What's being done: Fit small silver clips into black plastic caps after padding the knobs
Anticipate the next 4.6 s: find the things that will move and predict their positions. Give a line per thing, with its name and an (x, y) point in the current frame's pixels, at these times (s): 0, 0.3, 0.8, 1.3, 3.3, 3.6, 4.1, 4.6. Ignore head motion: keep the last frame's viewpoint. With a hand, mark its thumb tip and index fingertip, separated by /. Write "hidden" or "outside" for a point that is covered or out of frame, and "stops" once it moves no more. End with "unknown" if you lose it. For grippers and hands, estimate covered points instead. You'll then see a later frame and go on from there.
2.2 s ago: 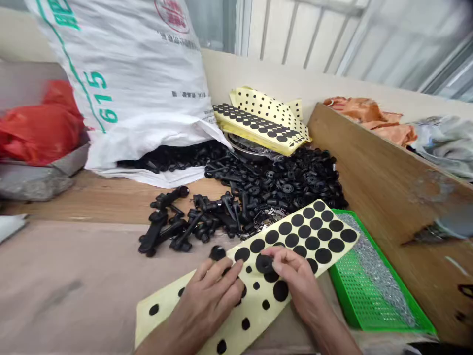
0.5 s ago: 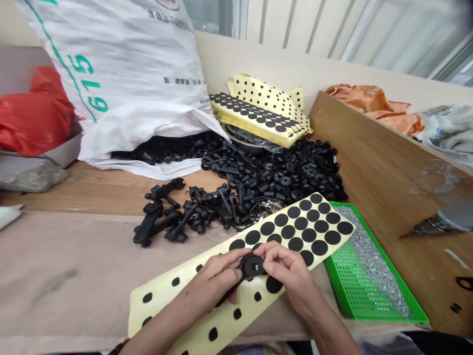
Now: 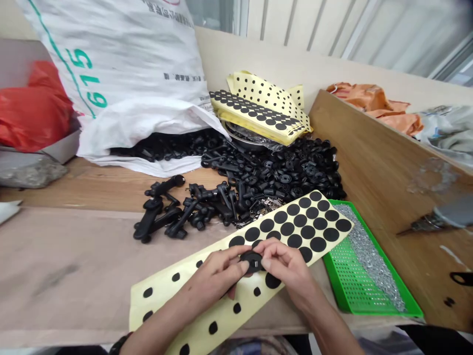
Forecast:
yellow backing sheet with black round pads: (245, 262) (245, 262) (245, 262) (245, 262) (245, 262) (228, 268) stops
black foam ring pad: (252, 261) (252, 261) (247, 263) (248, 270) hidden hidden hidden hidden
black foam ring pad: (272, 280) (272, 280) (272, 280) (272, 280) (272, 280) (272, 280) (254, 278) (253, 280)
left hand: (249, 260)/(252, 249) (252, 261)/(255, 251) (248, 262)/(249, 254) (252, 268)/(253, 257) (216, 320)/(232, 300) (256, 296)/(260, 281) (256, 297)/(259, 280) (255, 301)/(260, 281)
right hand: (261, 260)/(265, 267) (262, 262)/(265, 268) (267, 257)/(258, 264) (256, 264)/(251, 252) (271, 277)/(263, 273) (272, 278)/(262, 277) (270, 274)/(265, 283) (269, 281)/(266, 291)

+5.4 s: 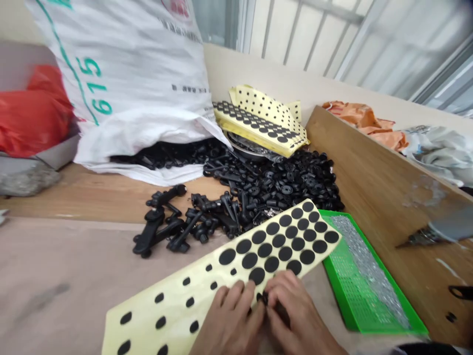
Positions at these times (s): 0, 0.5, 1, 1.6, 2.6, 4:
black plastic handle knob: hidden (209, 211) (199, 218) (247, 275) (252, 287) (252, 288)
black foam ring pad: (263, 298) (271, 292) (279, 287) (271, 282) (267, 285) (262, 287)
left hand: (261, 317)/(262, 305) (233, 227)/(230, 222) (193, 221)/(194, 211) (241, 282)/(256, 261) (252, 297)/(268, 272) (261, 285)/(265, 276)

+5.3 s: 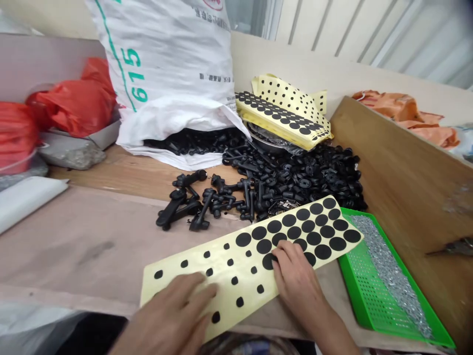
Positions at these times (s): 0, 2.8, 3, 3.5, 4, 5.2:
black plastic handle knob: hidden (247, 189) (239, 198) (261, 248) (264, 253) (264, 265)
black foam ring pad: (269, 261) hidden (286, 267) (299, 261) (288, 264) (281, 262)
left hand: (215, 306)/(234, 288) (238, 173)/(246, 180) (230, 192)/(237, 183) (250, 250)/(265, 237) (269, 257)/(273, 251) (266, 267)/(280, 255)

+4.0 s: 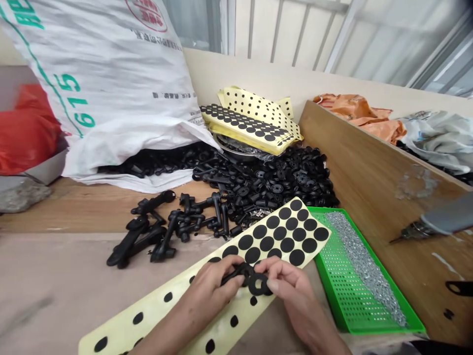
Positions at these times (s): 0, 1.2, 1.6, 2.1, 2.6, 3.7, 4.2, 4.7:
black plastic handle knob: (236, 274) (236, 288) (233, 291) (236, 289) (238, 288) (228, 298) (192, 347) hidden
black foam ring pad: (258, 283) (252, 282) (250, 282) (250, 282) (249, 282) (240, 293) (199, 339) hidden
left hand: (240, 278)/(247, 268) (237, 290)/(254, 272) (239, 281)/(256, 274) (241, 280)/(255, 275) (243, 280)/(252, 273) (236, 293)/(241, 282) outside/(201, 326) unknown
right hand: (271, 286)/(274, 289) (263, 281)/(268, 287) (261, 282)/(266, 287) (260, 282)/(266, 289) (259, 282)/(264, 288) (251, 286)/(251, 275) (224, 345)/(218, 307) (244, 275)/(236, 279)

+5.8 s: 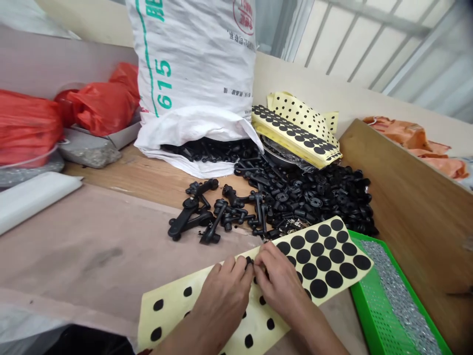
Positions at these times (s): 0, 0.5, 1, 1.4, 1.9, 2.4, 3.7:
black plastic handle knob: (214, 222) (214, 222) (214, 222) (219, 223) (258, 271) (258, 275) (262, 281)
black foam ring pad: (250, 261) (252, 261) (249, 276) (263, 263) (289, 275) (279, 278) (272, 278)
left hand: (237, 281)/(248, 275) (239, 280)/(249, 273) (221, 259)/(235, 258) (210, 223)/(223, 219) (269, 280)/(258, 285) (275, 285)/(269, 261) (270, 282)/(270, 264)
right hand: (262, 262)/(257, 270) (263, 261)/(259, 269) (261, 274)/(260, 282) (272, 262)/(275, 270) (300, 273)/(299, 279) (291, 278)/(293, 284) (284, 279)/(288, 287)

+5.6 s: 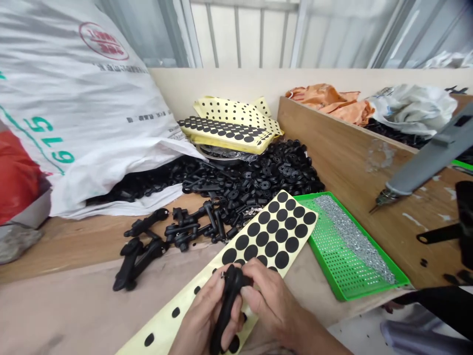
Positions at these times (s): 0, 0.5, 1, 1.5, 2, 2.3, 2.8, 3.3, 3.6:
yellow backing sheet with black round pads: (235, 271) (235, 271) (235, 271) (227, 290) (225, 292) (225, 292) (224, 294) (230, 277) (230, 277)
black plastic handle knob: (226, 306) outside hidden hidden hidden hidden hidden hidden hidden
black foam ring pad: hidden (238, 271) (238, 271) (238, 271) (238, 271) (235, 273) (238, 274) (236, 284) (239, 282)
right hand: (246, 288)/(236, 292) outside (248, 265)/(244, 270) (250, 263)/(244, 268) (247, 269)/(242, 276) (246, 268)/(238, 274) (245, 268)/(242, 279) (249, 277)/(247, 283) (253, 276)/(251, 282)

